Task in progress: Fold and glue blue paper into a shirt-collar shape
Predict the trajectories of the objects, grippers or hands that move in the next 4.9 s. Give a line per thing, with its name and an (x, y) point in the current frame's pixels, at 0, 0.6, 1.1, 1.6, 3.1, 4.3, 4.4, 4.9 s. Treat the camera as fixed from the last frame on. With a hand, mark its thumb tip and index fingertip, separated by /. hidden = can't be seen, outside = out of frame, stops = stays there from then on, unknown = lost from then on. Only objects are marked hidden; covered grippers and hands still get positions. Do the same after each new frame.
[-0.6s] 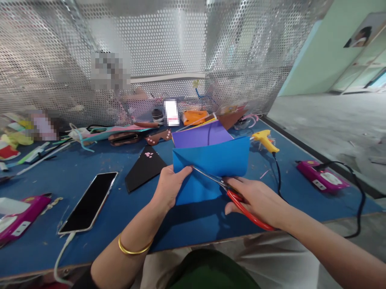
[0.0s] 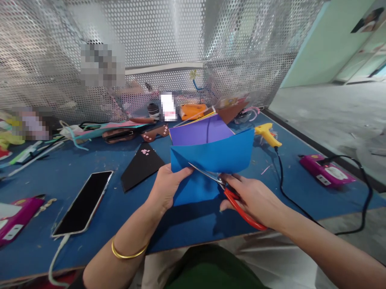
red and yellow handled scissors: (227, 189) (227, 189) (224, 189) (224, 189) (222, 189) (218, 187) stops
large folded blue paper: (203, 177) (204, 177) (205, 183) (205, 183) (204, 189) (201, 195) (201, 194) (201, 198)
left hand: (197, 167)/(193, 165) (198, 168)/(194, 164) (203, 173)/(199, 170) (204, 174)/(200, 171) (199, 167)/(198, 170) (196, 164)/(193, 172) (195, 164)/(193, 172) (192, 162)/(190, 166)
right hand: (216, 208)/(219, 179) (221, 202)/(221, 181) (214, 205)/(221, 183) (216, 201)/(220, 186) (210, 198)/(220, 191) (204, 197)/(216, 187) (205, 197)/(216, 188) (209, 202)/(221, 195)

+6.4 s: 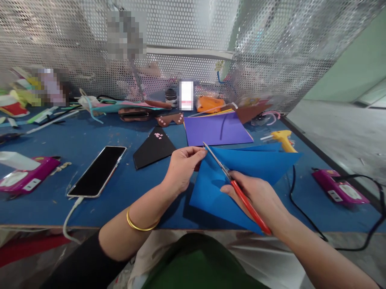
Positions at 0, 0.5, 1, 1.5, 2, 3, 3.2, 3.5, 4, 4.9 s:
red and yellow handled scissors: (233, 182) (242, 181) (233, 183) (233, 183) (258, 173) (255, 186) (253, 189) (257, 190) (333, 197) (337, 197)
large folded blue paper: (213, 191) (218, 193) (214, 191) (214, 190) (220, 187) (230, 205) (231, 208) (234, 208) (281, 194) (287, 190)
left hand: (209, 150)/(208, 155) (208, 149)/(206, 152) (210, 151)/(208, 155) (210, 151)/(208, 154) (208, 150)/(204, 151) (232, 163)/(220, 166) (241, 172)/(226, 178) (235, 171)/(224, 178) (219, 160)/(213, 153) (218, 162)/(212, 156)
right hand: (221, 185)/(226, 186) (229, 187)/(236, 184) (221, 189)/(227, 176) (221, 187)/(228, 179) (246, 175)/(253, 167) (238, 194)/(243, 180) (238, 199)/(244, 182) (239, 203)/(243, 185) (299, 196)/(302, 185) (312, 193)/(312, 185)

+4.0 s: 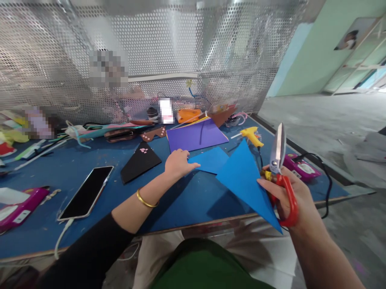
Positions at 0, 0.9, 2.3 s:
red and yellow handled scissors: (279, 175) (280, 174) (228, 166)
large folded blue paper: (246, 181) (248, 177) (198, 179)
blue paper offcut: (210, 160) (214, 162) (185, 132)
left hand: (198, 163)/(192, 158) (198, 166)/(194, 161) (200, 162)/(197, 166)
right hand: (255, 179)/(261, 171) (262, 174)/(266, 169) (217, 168)/(222, 163)

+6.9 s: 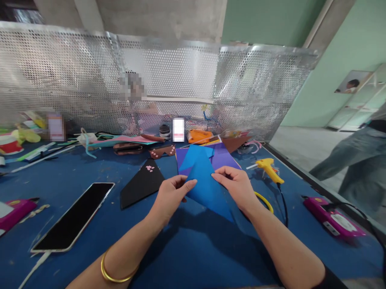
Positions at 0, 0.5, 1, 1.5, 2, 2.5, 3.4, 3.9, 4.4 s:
large folded blue paper: (207, 186) (205, 179) (202, 175) (204, 173) (206, 168) (206, 168) (207, 170) (212, 163) (206, 172)
left hand: (199, 181)/(195, 187) (199, 181)/(193, 189) (202, 182)/(195, 195) (210, 195)/(202, 201) (201, 183)/(197, 197) (207, 188)/(199, 199) (205, 187)/(199, 199) (201, 180)/(194, 198) (200, 183)/(192, 192)
right hand: (211, 175)/(213, 179) (213, 171)/(215, 176) (210, 173)/(214, 179) (213, 170)/(219, 180) (201, 181)/(208, 188) (214, 169)/(220, 180) (211, 171)/(213, 181) (218, 164)/(222, 174) (214, 168)/(219, 181)

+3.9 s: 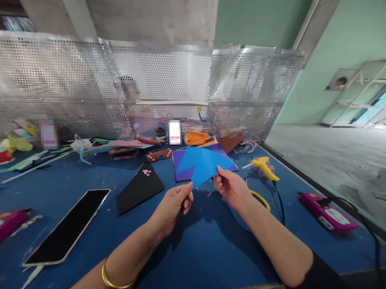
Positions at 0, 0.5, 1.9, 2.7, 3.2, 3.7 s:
large folded blue paper: (208, 165) (202, 174) (212, 183) (201, 178) (209, 191) (210, 194)
left hand: (197, 182)/(191, 200) (196, 185)/(189, 194) (197, 186)/(190, 205) (199, 192)/(191, 200) (210, 202)/(206, 204) (215, 218)/(205, 222)
right hand: (214, 165)/(218, 175) (210, 170)/(216, 182) (215, 175)/(224, 182) (214, 174)/(211, 172) (210, 173)/(210, 171) (209, 175)/(210, 174)

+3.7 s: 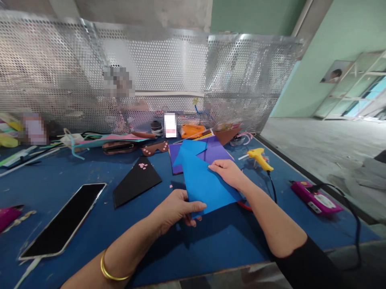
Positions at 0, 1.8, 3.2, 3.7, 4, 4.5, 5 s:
large folded blue paper: (206, 185) (197, 208) stops
brown paper glasses with pink flowers: (155, 149) (164, 150) (170, 144) (164, 144) (165, 144) (169, 145) (172, 148)
left hand: (210, 207)/(201, 211) (163, 156)/(161, 151) (169, 144)/(170, 148) (165, 149)/(163, 143) (165, 147)/(163, 141) (168, 146)/(166, 141) (174, 151)/(172, 146)
right hand: (205, 167)/(206, 166) (199, 188)/(201, 183) (199, 187)/(198, 179) (199, 187)/(200, 181) stops

